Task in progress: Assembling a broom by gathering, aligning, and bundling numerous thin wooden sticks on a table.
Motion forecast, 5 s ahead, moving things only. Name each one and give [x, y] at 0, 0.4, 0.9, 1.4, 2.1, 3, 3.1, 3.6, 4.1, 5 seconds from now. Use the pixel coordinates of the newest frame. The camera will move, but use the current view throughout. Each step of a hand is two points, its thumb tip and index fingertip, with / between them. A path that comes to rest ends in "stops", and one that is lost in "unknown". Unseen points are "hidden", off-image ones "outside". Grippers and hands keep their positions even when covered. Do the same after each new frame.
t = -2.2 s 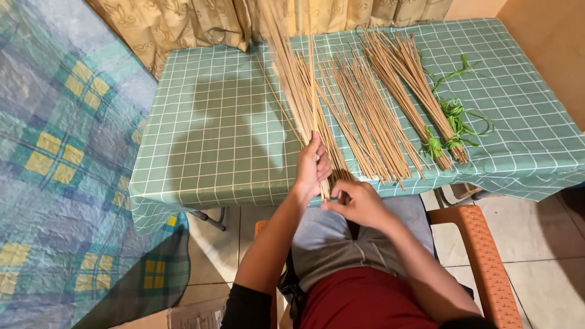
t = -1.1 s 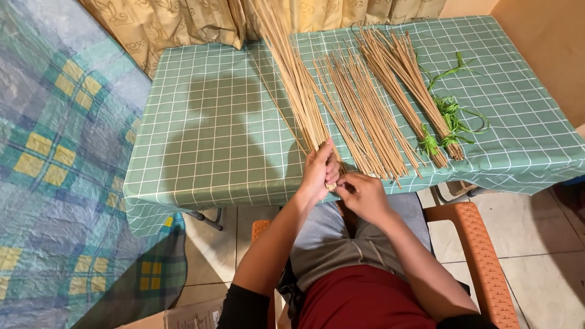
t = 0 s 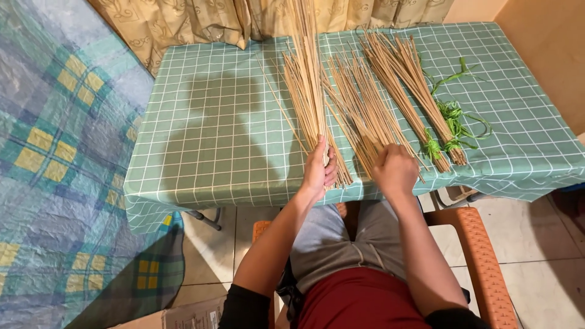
bundle of thin wooden sticks: [312, 80] [311, 79] [302, 90] [292, 92] [317, 92] [369, 67] [370, 77] [376, 86] [384, 91] [327, 78]
left hand: [319, 138]/[331, 157] [318, 138]/[331, 156] [331, 139]/[331, 157] [319, 135]/[321, 154] [344, 147]/[335, 169] [367, 176]/[361, 184] [366, 174]/[363, 168] [357, 191]/[351, 189] [373, 196]/[369, 197] [358, 85]/[364, 103]
right hand: [384, 154]/[386, 157] [403, 144]/[401, 144] [328, 185]/[329, 186] [327, 211]/[333, 197] [335, 201]/[346, 191] [361, 105]/[351, 119] [364, 105]/[354, 121] [365, 119]/[356, 135] [393, 127]/[364, 142] [365, 155]/[364, 172]

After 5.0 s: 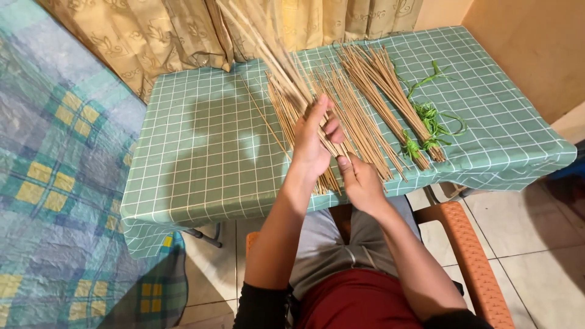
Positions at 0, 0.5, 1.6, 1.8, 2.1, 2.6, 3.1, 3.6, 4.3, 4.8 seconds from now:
bundle of thin wooden sticks: [297, 91] [269, 112] [269, 124] [256, 146] [255, 146] [282, 107] [282, 111] [288, 115] [293, 116] [286, 117]
left hand: [322, 95]/[332, 111] [290, 96]/[283, 126] [329, 155]/[330, 174] [335, 167]/[339, 171] [330, 161]/[338, 170] [326, 156]/[334, 165] [297, 143]/[308, 158] [289, 148]/[312, 165] [320, 152]/[313, 159] [305, 145]/[309, 161]
right hand: [342, 158]/[344, 175] [342, 187]/[346, 182] [326, 182]/[333, 186] [332, 185]/[345, 186] [330, 186]/[346, 185] [324, 182]/[330, 191] [342, 166]/[345, 172] [364, 152]/[367, 156] [321, 173]/[318, 173] [318, 183]/[318, 184]

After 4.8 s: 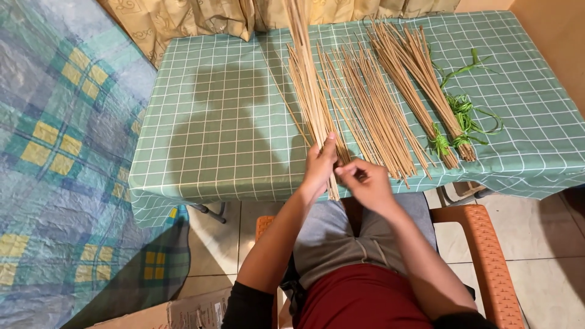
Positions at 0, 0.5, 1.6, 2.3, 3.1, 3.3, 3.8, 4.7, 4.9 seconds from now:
bundle of thin wooden sticks: [312, 99] [309, 98] [299, 97] [308, 95] [298, 88] [303, 88] [302, 88] [307, 89] [314, 91]
left hand: [329, 131]/[331, 149] [330, 129]/[327, 149] [320, 122]/[320, 144] [315, 126]/[328, 142] [298, 130]/[321, 142] [301, 130]/[323, 143] [301, 131]/[323, 145] [339, 136]/[331, 146] [341, 143]/[331, 150]
right hand: [339, 173]/[338, 174] [333, 202]/[343, 198] [329, 201]/[334, 190] [329, 196]/[333, 188] [362, 170]/[373, 165] [370, 166]/[374, 166] [411, 142]/[410, 144] [336, 183]/[340, 171] [334, 186]/[338, 176]

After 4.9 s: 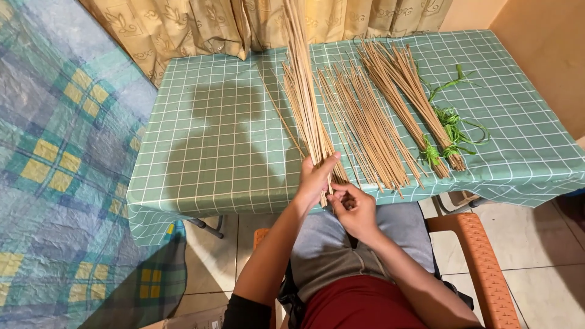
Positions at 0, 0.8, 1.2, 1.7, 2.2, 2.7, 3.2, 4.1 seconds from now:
left hand: [334, 154]/[325, 161] [323, 145]/[326, 164] [327, 147]/[324, 169] [325, 145]/[320, 165] [337, 150]/[342, 163] [338, 151]/[333, 164] [330, 143]/[329, 162] [324, 149]/[325, 166]
right hand: [329, 196]/[332, 186] [332, 214]/[334, 211] [353, 190]/[361, 185] [367, 189]/[364, 172] [361, 184]/[367, 164] [325, 202]/[329, 190] [329, 215]/[338, 200] [373, 173]/[378, 178]

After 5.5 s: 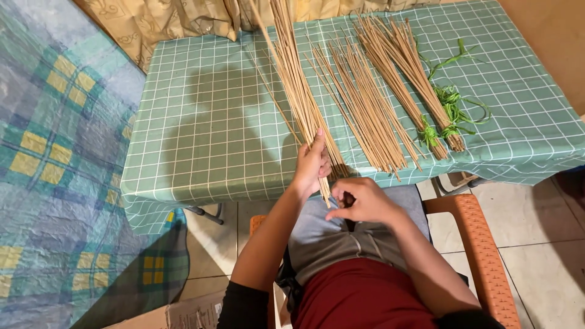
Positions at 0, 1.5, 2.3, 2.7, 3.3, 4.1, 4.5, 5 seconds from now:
left hand: [320, 129]/[323, 153] [295, 130]/[321, 150] [338, 139]/[327, 155] [320, 127]/[325, 151] [323, 128]/[326, 151] [329, 133]/[322, 152] [330, 130]/[325, 148] [336, 145]/[326, 150]
right hand: [325, 217]/[337, 200] [400, 147]/[405, 135] [323, 188]/[326, 179] [321, 212]/[333, 188] [325, 199]/[330, 181] [376, 156]/[378, 157] [384, 150]/[391, 135] [333, 189]/[333, 174]

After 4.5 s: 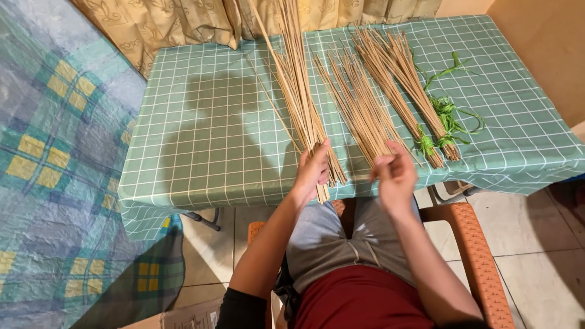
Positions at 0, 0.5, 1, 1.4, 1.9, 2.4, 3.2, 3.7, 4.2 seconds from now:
bundle of thin wooden sticks: [302, 101] [307, 102] [293, 102] [304, 101] [300, 96] [305, 98] [298, 96] [290, 94] [299, 99]
left hand: [328, 138]/[323, 156] [334, 153]/[324, 158] [326, 148]/[318, 151] [331, 151]/[322, 154] [330, 141]/[319, 153] [333, 146]/[321, 157] [327, 142]/[317, 151] [319, 143]/[313, 151] [330, 147]/[320, 156]
right hand: [380, 158]/[388, 143] [331, 196]/[331, 182] [366, 165]/[373, 161] [376, 165]/[381, 160] [403, 146]/[402, 138] [389, 140]/[390, 136] [346, 172]/[352, 147] [335, 166]/[331, 168] [374, 150]/[376, 154]

